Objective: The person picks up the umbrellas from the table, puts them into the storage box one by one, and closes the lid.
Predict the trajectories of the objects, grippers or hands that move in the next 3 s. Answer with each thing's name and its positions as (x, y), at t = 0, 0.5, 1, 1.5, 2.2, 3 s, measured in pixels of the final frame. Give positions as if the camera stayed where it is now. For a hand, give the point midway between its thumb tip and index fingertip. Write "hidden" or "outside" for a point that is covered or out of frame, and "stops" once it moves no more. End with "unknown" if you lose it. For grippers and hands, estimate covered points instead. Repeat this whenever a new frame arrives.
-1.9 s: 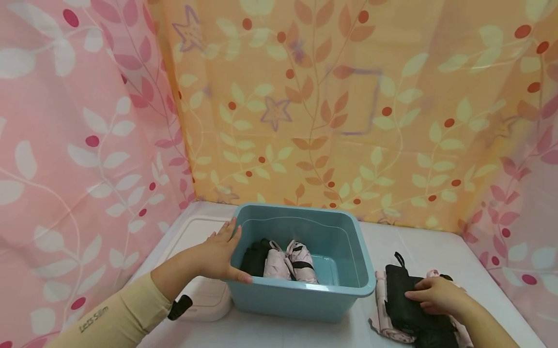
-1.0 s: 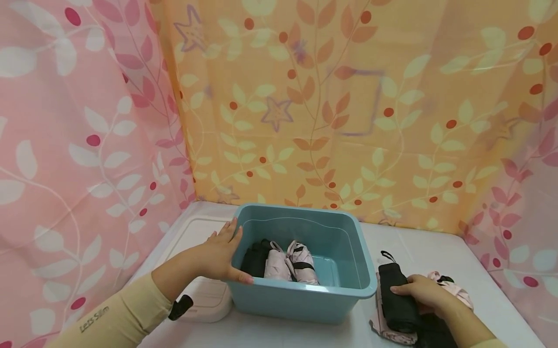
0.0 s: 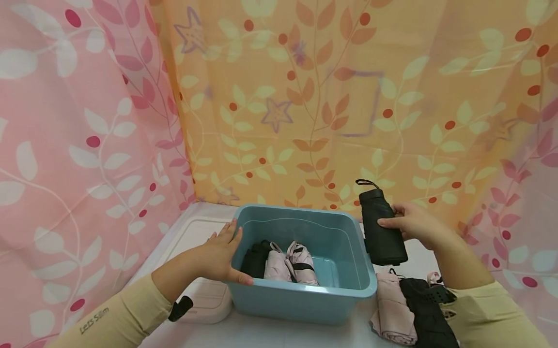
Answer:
black umbrella in sleeve with loop: (382, 227) (333, 225) (318, 243) (325, 255) (325, 272) (325, 272)
right hand: (380, 223) (332, 219) (316, 236) (319, 247) (320, 235) (332, 219)

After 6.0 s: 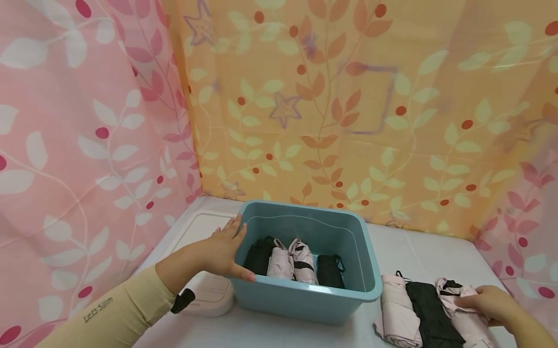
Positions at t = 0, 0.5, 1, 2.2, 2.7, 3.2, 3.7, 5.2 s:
pink umbrella with black lining: hidden (475, 286) (431, 242) (331, 248) (326, 266) stops

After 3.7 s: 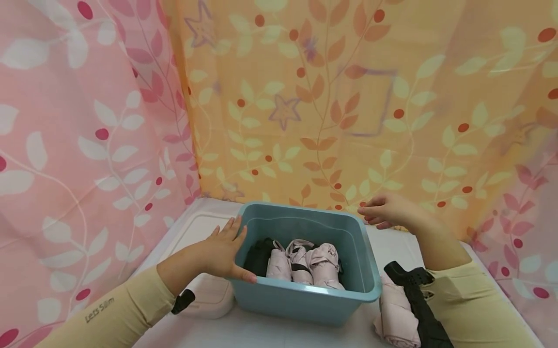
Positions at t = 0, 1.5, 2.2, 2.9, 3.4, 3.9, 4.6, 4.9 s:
black folded umbrella: (426, 317) (426, 317) (432, 317) (433, 300) (434, 287) (432, 247) (361, 211) (327, 215)
right hand: (359, 213) (440, 293) (431, 307) unknown

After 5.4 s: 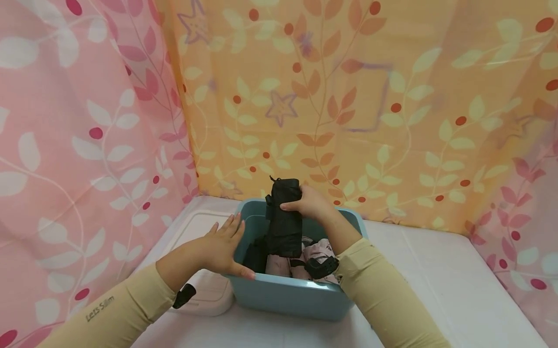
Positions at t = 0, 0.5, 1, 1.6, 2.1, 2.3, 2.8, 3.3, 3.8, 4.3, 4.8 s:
black folded umbrella: (284, 218) (269, 231) (262, 250) (268, 253) stops
right hand: (286, 199) (267, 213) (265, 223) (269, 222) (281, 218) (291, 216) (337, 210) (384, 239) (403, 274) (395, 294) (389, 295)

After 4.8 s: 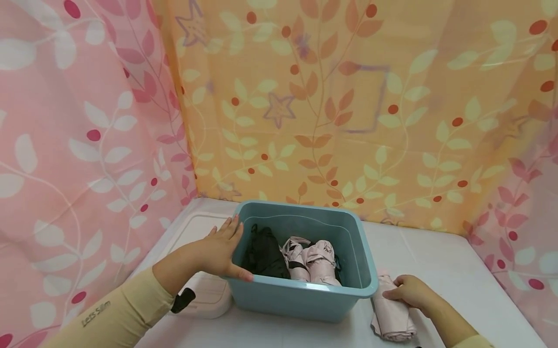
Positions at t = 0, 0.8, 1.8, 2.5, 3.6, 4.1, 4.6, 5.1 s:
pale pink folded umbrella: (391, 305) (403, 251) (319, 221) (305, 233) (292, 258) stops
right hand: (388, 296) (408, 239) (320, 203) (301, 218) (296, 218) (298, 214) (337, 207) (353, 240)

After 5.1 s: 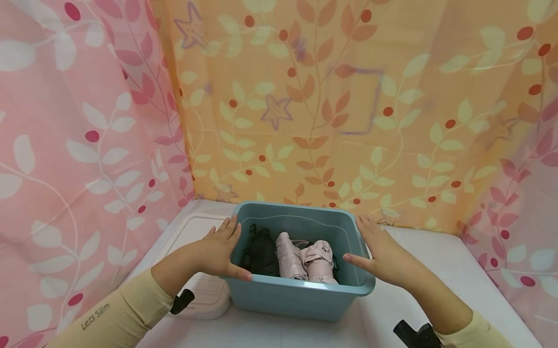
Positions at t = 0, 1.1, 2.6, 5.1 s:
white box lid with gray handle: (193, 262) (193, 262) (193, 262) (189, 237)
right hand: (349, 239) (351, 263) stops

